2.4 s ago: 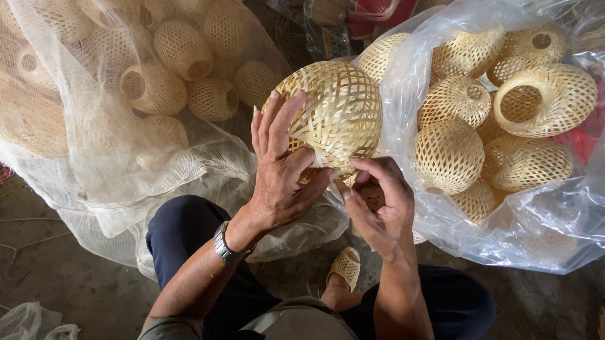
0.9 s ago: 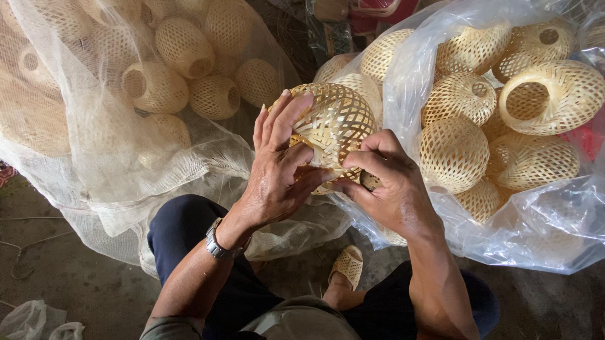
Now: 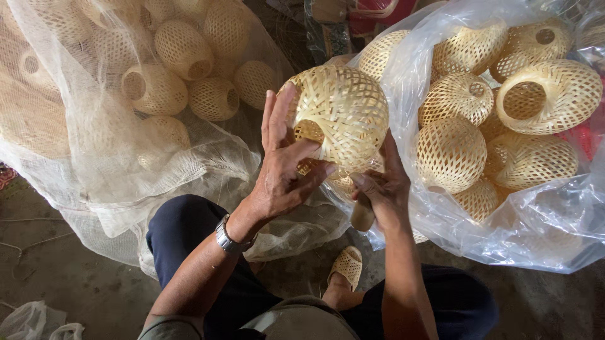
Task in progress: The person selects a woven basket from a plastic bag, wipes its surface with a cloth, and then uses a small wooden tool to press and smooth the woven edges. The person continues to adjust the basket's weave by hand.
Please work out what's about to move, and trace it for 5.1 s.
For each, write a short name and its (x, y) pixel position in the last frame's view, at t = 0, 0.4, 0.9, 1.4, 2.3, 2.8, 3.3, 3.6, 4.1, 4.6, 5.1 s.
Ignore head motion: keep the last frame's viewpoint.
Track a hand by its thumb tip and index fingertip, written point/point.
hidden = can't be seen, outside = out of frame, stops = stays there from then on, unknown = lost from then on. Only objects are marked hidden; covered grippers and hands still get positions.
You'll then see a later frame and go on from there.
round woven bamboo basket: (335, 119) (331, 117) (329, 110) (326, 111) (327, 114) (326, 114) (328, 116) (327, 114) (321, 109) (323, 116) (323, 113)
small wooden-handled tool: (363, 212) (355, 225) (346, 224) (340, 228) (340, 232) (343, 232) (339, 233) (339, 234) (333, 238) (337, 233) (339, 230)
left hand: (332, 168)/(323, 157) (329, 168)/(326, 148) (332, 169)/(321, 156) (331, 171)/(322, 155) (331, 172)/(320, 159) (331, 172)/(319, 160) (330, 175)/(317, 166) (334, 174)/(321, 166) (337, 175)/(318, 170) (333, 170)/(322, 163) (332, 169)/(323, 154)
right hand: (355, 175)/(386, 130) (341, 193)/(351, 162) (343, 197)/(347, 163) (338, 206)/(349, 160) (336, 204)/(345, 162) (340, 202)/(352, 164) (336, 206)/(347, 165) (334, 204)/(345, 169) (329, 212)/(338, 164) (335, 201)/(345, 162) (338, 202)/(350, 159)

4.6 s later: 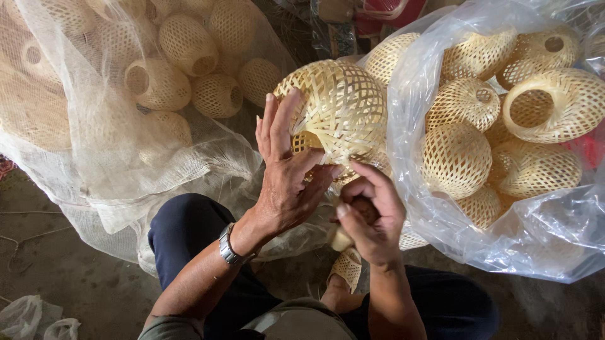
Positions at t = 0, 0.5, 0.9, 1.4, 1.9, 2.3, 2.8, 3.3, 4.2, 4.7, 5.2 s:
left hand: (339, 170)/(328, 162) (338, 169)/(329, 153) (340, 171)/(323, 155) (338, 171)/(318, 160) (343, 179)/(326, 165) (338, 177)/(319, 173) (338, 172)/(322, 165) (335, 168)/(319, 162) (336, 168)/(325, 155) (337, 166)/(320, 164) (341, 169)/(324, 157)

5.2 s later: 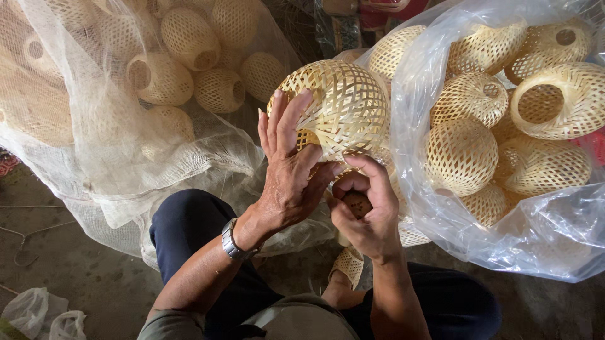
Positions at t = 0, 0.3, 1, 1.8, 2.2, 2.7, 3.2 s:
round woven bamboo basket: (331, 114) (329, 118) (324, 109) (320, 109) (320, 110) (324, 115) (348, 132)
small wooden-handled tool: (343, 232) (348, 233) hidden hidden (346, 226) (350, 227) (374, 216)
right hand: (338, 204)/(349, 158) (340, 200)/(345, 159) (338, 198)/(342, 153) (337, 198)/(341, 151) (345, 197)/(354, 151) (340, 193)/(347, 154) (374, 180)/(413, 130)

